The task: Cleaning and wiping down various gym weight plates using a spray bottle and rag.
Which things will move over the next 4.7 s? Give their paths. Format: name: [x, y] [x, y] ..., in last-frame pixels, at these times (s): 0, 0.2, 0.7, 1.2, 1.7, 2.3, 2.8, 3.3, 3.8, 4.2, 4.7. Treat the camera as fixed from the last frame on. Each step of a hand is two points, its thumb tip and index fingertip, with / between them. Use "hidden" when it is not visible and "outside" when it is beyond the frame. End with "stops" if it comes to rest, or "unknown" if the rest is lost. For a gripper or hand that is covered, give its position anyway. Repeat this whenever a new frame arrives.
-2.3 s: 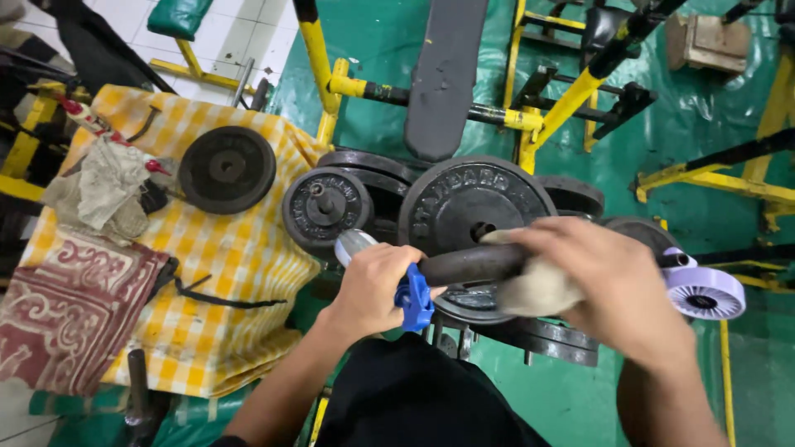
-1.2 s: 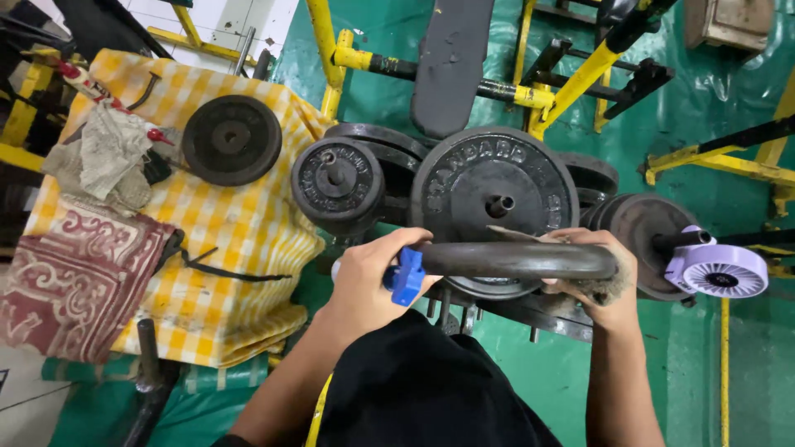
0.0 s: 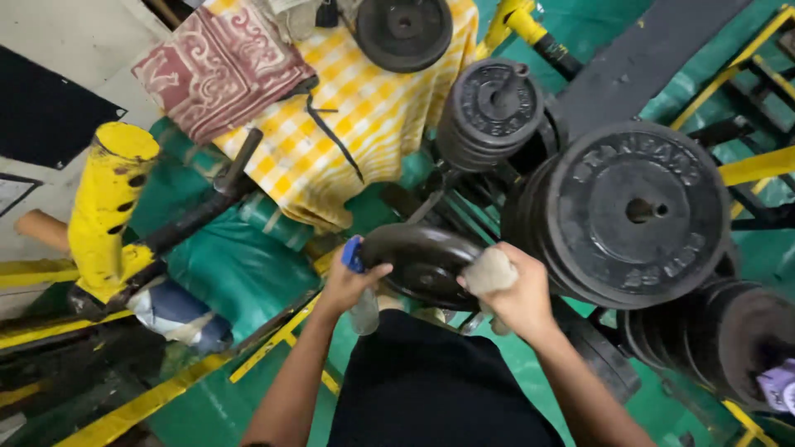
black weight plate: [425, 264] [414, 264] [400, 253] [406, 249] [422, 227] [437, 220] [422, 208] [410, 204] stops
spray bottle with blue trigger: [360, 292] [351, 285] [345, 258] [361, 251] [373, 232] [381, 218] [374, 216] [356, 200] [386, 224] [384, 214] [374, 212]
beige wiping rag: [491, 276] [445, 255] [411, 243] [413, 240] [426, 219] [449, 223] [423, 216] [403, 267] [418, 273] [406, 247] [446, 242]
left hand: [388, 268]/[372, 244] [379, 256]/[375, 239] [373, 239]/[370, 225] [381, 232]/[379, 218] [399, 207]/[398, 193] [405, 196]/[396, 177] [394, 194]/[391, 171] [368, 194]/[371, 177] [394, 226]/[393, 211] [391, 223]/[395, 207] [393, 213]/[392, 203]
right hand: [460, 283]/[479, 269] [426, 264]/[438, 252] [402, 249]/[413, 239] [410, 246]/[420, 234] [431, 221]/[435, 205] [448, 228]/[463, 212] [434, 229]/[440, 197] [409, 279]/[413, 279] [416, 283]/[427, 270] [423, 241]/[417, 240] [508, 222]/[454, 205]

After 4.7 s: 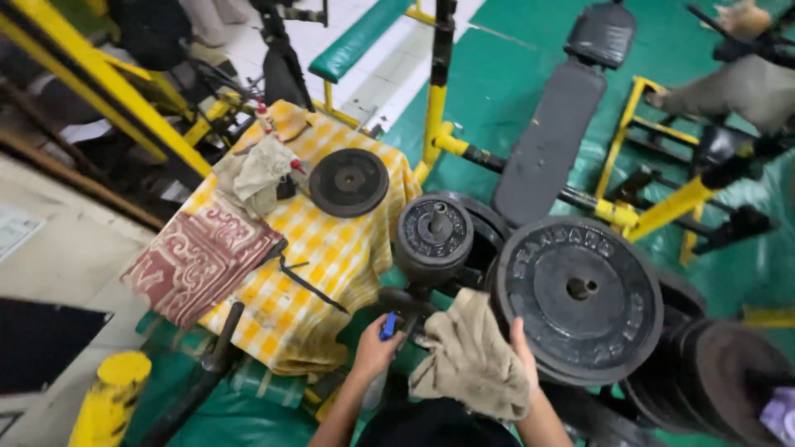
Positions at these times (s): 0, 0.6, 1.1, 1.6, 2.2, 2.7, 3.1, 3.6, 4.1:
spray bottle with blue trigger: [385, 338] [379, 311] [286, 267] [275, 265] [281, 317] [274, 334] [278, 341] [280, 320] [302, 236]
beige wiping rag: [470, 358] [484, 362] [434, 335] [404, 315] [376, 212] [363, 207] [345, 225] [345, 245] [331, 238]
black weight plate: [349, 183] [349, 183] [349, 183] [349, 183] [356, 164] [346, 162] [340, 179] [337, 192] [321, 175]
left hand: [404, 334]/[401, 323] [392, 301]/[370, 282] [301, 254]/[277, 241] [290, 252]/[285, 247] [300, 304]/[293, 294] [292, 322]/[283, 311] [294, 330]/[285, 318] [299, 311]/[289, 299] [322, 239]/[303, 218]
right hand: [521, 321]/[465, 318] [503, 320]/[464, 328] [440, 299]/[414, 313] [410, 279]/[389, 291] [377, 180]/[388, 187] [361, 179]/[371, 186] [347, 200]/[351, 207] [341, 215]/[351, 223] [316, 222]/[319, 229]

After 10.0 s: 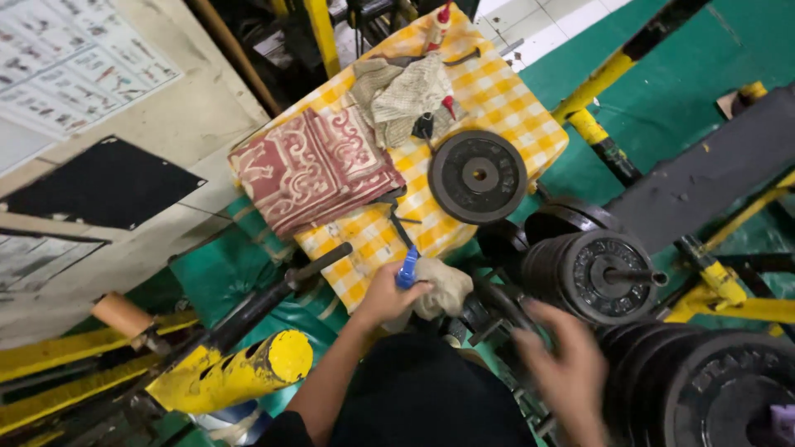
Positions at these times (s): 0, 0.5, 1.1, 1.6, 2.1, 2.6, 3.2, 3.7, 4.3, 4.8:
spray bottle with blue trigger: [402, 288] [397, 297] [386, 305] [388, 305] [389, 302] [387, 306] [395, 297] [396, 306] [449, 282] [402, 294]
beige wiping rag: [440, 288] [486, 237] [492, 217] [468, 268] [446, 273] [441, 287] [478, 276] [476, 272] [497, 279] [463, 227]
black weight plate: [478, 176] [479, 180] [477, 177] [461, 222] [446, 226] [439, 222] stops
left hand: [430, 288]/[420, 281] [422, 284]/[419, 261] [408, 291]/[404, 276] [406, 285]/[401, 277] [404, 277]/[396, 284] [403, 276]/[395, 281] [398, 245]/[396, 247] [410, 248]/[415, 262] [464, 223]/[466, 241] [409, 240]/[409, 242]
right hand: [533, 343]/[548, 309] [488, 232]/[485, 224] [492, 203]/[494, 201] [468, 257]/[468, 252] [444, 262]/[445, 256] [439, 275]/[434, 275] [474, 275]/[479, 270] [469, 273]/[485, 261] [493, 278]/[516, 265] [464, 234]/[477, 212]

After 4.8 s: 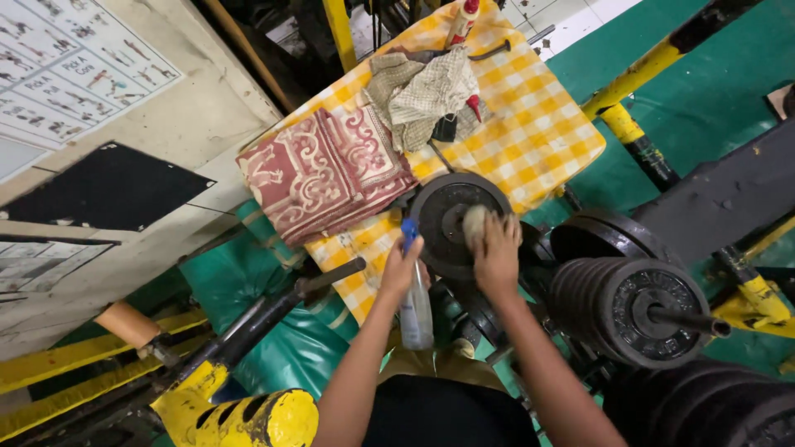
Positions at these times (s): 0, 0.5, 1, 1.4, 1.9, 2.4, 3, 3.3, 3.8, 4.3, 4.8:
beige wiping rag: [479, 226] [439, 253] [443, 246] [451, 198] [473, 198] [486, 216] [487, 219] [426, 203] [442, 245] [422, 205] [480, 199]
left hand: [422, 239]/[421, 241] [420, 262]/[414, 244] stops
right hand: [481, 233]/[495, 210] [441, 261]/[439, 248] [439, 256]/[438, 241] [436, 198]/[439, 185] [462, 191]/[472, 178] [484, 214]/[493, 199] [486, 218]/[492, 203] [426, 220]/[424, 197] [460, 232]/[471, 209] [424, 213]/[427, 190] [482, 201]/[488, 198]

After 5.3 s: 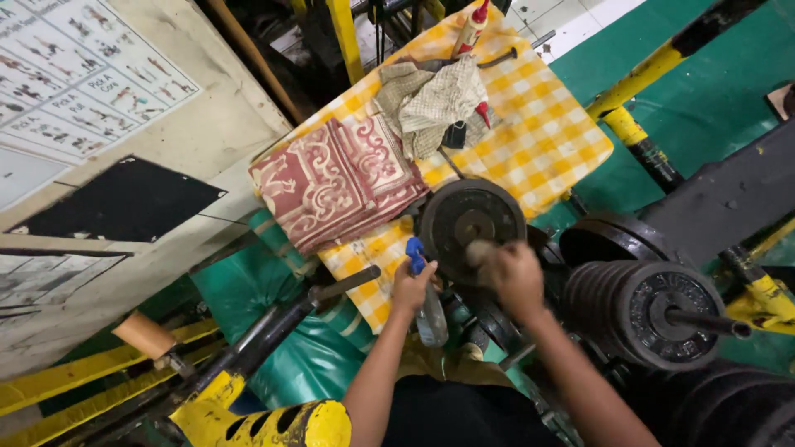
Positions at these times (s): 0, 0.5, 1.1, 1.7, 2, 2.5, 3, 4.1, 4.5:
spray bottle with blue trigger: [427, 299] [430, 298] [439, 278] [423, 299] stops
beige wiping rag: [484, 258] [445, 244] [496, 207] [508, 217] [430, 209] [492, 183] [475, 180] [446, 191] [489, 259]
left hand: [433, 264]/[428, 267] [420, 251]/[414, 243] [433, 219]/[438, 226] [430, 256]/[421, 259] [429, 259]/[421, 260] [428, 261]/[423, 262] [434, 263]/[424, 264] [429, 260]/[421, 267] [428, 259]/[421, 266]
right hand: [487, 260]/[493, 249] [461, 241]/[460, 227] [502, 209]/[520, 194] [509, 217]/[516, 214] [441, 221]/[442, 206] [488, 190]/[496, 176] [468, 185]/[469, 174] [460, 199]/[454, 181] [491, 274]/[492, 251]

